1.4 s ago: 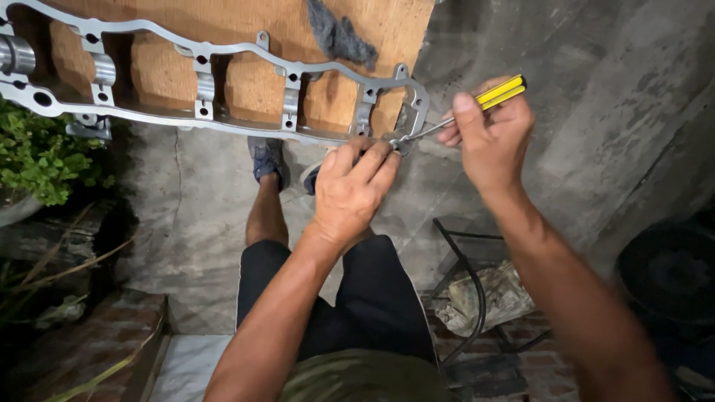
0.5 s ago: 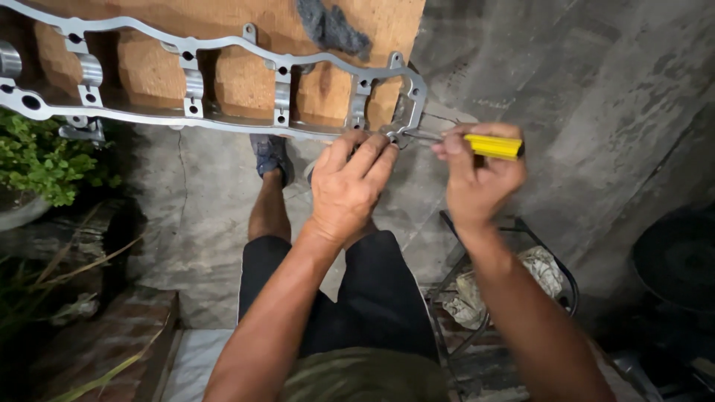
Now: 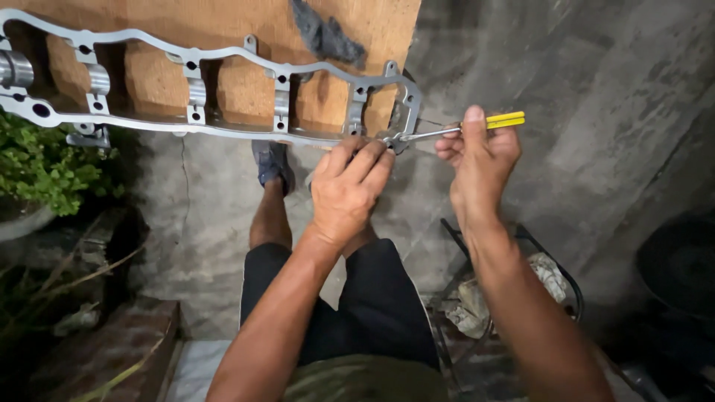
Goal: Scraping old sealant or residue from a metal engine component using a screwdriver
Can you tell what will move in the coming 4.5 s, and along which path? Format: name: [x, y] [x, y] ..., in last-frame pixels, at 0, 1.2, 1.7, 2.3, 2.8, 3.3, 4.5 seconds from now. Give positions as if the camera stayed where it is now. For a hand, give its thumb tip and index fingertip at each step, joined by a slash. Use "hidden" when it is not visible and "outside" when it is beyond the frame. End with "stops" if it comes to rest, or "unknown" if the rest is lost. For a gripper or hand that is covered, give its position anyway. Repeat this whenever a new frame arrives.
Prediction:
yellow and black screwdriver: [461, 127] [451, 171] [422, 192] [421, 197] [418, 193] [421, 190] [424, 132]
left hand: [390, 159]/[394, 152] [390, 158]/[392, 154] [390, 158]/[392, 154] [389, 158]/[391, 153] [389, 159]/[393, 153] [392, 161]/[398, 143] [376, 170]/[370, 144]
right hand: [476, 108]/[469, 120] [437, 171]/[458, 169] [416, 219]/[422, 183] [428, 215]/[422, 190] [420, 200]/[419, 179] [422, 195]/[420, 175] [425, 147]/[430, 152]

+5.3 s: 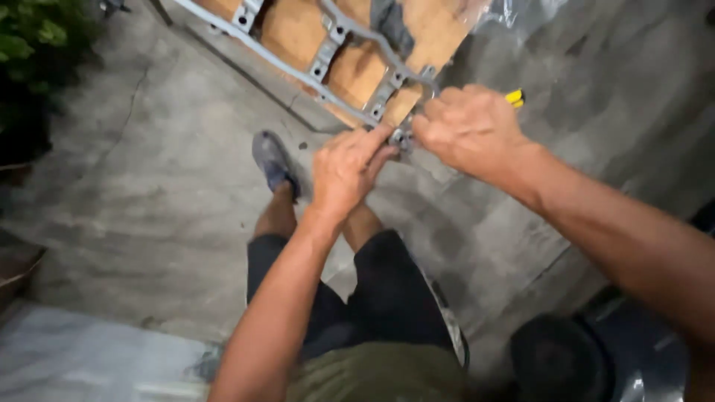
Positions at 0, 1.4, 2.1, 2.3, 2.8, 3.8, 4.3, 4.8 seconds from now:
yellow and black screwdriver: [469, 116] [472, 111] [488, 152] [503, 146] [449, 194] [398, 197] [399, 188] [389, 184]
left hand: [397, 149]/[393, 128] [397, 152]/[393, 133] [398, 147]/[394, 128] [399, 160]/[397, 143] [451, 214]/[437, 180] [384, 160]/[392, 149] [377, 149]/[394, 140] [386, 150]/[388, 143]
right hand: [423, 125]/[435, 132] [412, 144]/[440, 134] [458, 144]/[469, 153] [482, 144]/[488, 150] [473, 171]/[462, 161] [406, 176]/[392, 160] [410, 166]/[395, 151] [402, 161]/[392, 143]

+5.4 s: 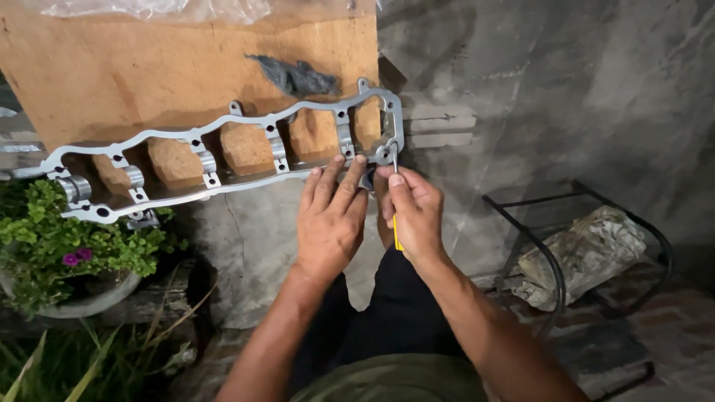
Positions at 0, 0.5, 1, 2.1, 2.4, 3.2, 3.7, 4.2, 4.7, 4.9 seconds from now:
yellow and black screwdriver: [397, 201] [392, 199] [394, 204] hidden hidden [473, 185] [469, 173] [421, 156] [405, 158] [420, 147]
left hand: [365, 193]/[364, 192] [366, 186]/[367, 186] [398, 148]/[399, 145] [405, 163]/[404, 157] [410, 240]/[417, 230] [264, 270]/[259, 261] [384, 224]/[388, 199] [378, 196]/[386, 161] [385, 197]/[390, 162] [386, 195]/[391, 160]
right hand: [396, 177]/[381, 169] [393, 175]/[375, 170] [392, 176]/[377, 182] [398, 187]/[386, 201] [414, 243]/[410, 256] [471, 196]/[470, 171] [474, 183]/[478, 168] [423, 164]/[425, 147] [391, 167]/[420, 154] [408, 144]/[442, 146]

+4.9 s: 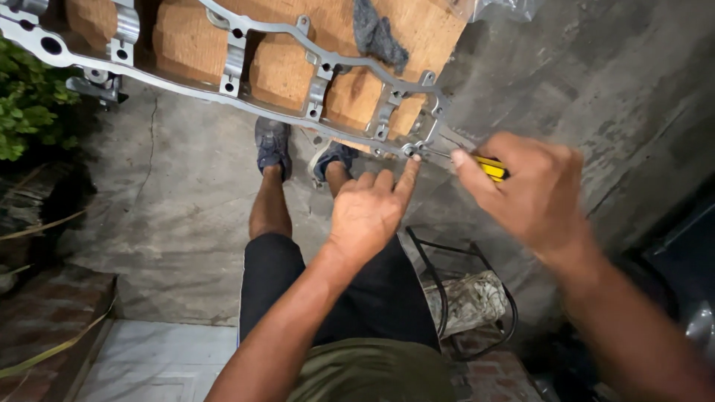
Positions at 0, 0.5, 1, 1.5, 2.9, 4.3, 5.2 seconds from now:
yellow and black screwdriver: [467, 161] [511, 200] [511, 220] [533, 216] [465, 101] [527, 147] [497, 173]
left hand: [391, 190]/[414, 160] [418, 186]/[424, 176] [437, 160]/[440, 153] [415, 218]/[407, 218] [411, 171]/[392, 161] [416, 195]/[396, 186] [416, 174]/[405, 155]
right hand: [459, 153]/[485, 169] [544, 194]/[525, 220] [537, 214]/[528, 230] [535, 220]/[542, 200] [439, 135]/[462, 129] [480, 165]/[480, 157] [480, 164]/[460, 149]

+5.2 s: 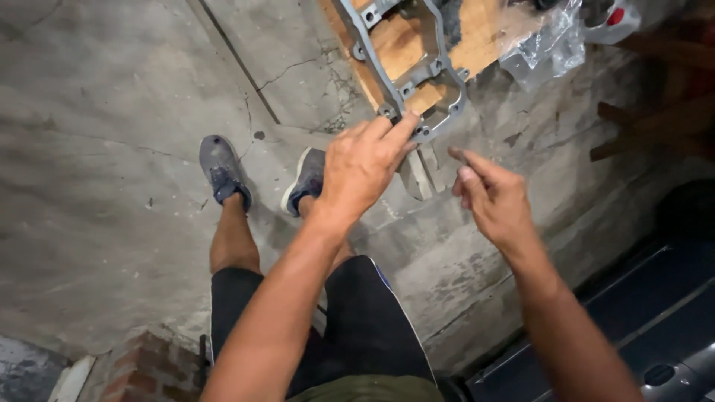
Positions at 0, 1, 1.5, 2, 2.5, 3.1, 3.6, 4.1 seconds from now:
yellow and black screwdriver: [478, 184] [454, 176] [426, 183] [410, 185] [418, 232] [454, 232] [474, 237] [446, 234]
left hand: [415, 144]/[416, 118] [411, 141]/[411, 125] [409, 137]/[410, 122] [404, 139]/[408, 121] [409, 161]/[433, 140] [405, 174]/[434, 134] [408, 212]/[399, 209] [419, 193]/[418, 200]
right hand: [467, 168]/[453, 150] [438, 148]/[427, 151] [429, 153]/[438, 127] [428, 163]/[441, 144] [429, 213]/[442, 200] [463, 210]/[463, 192] [476, 224]/[473, 201] [443, 244]/[440, 217]

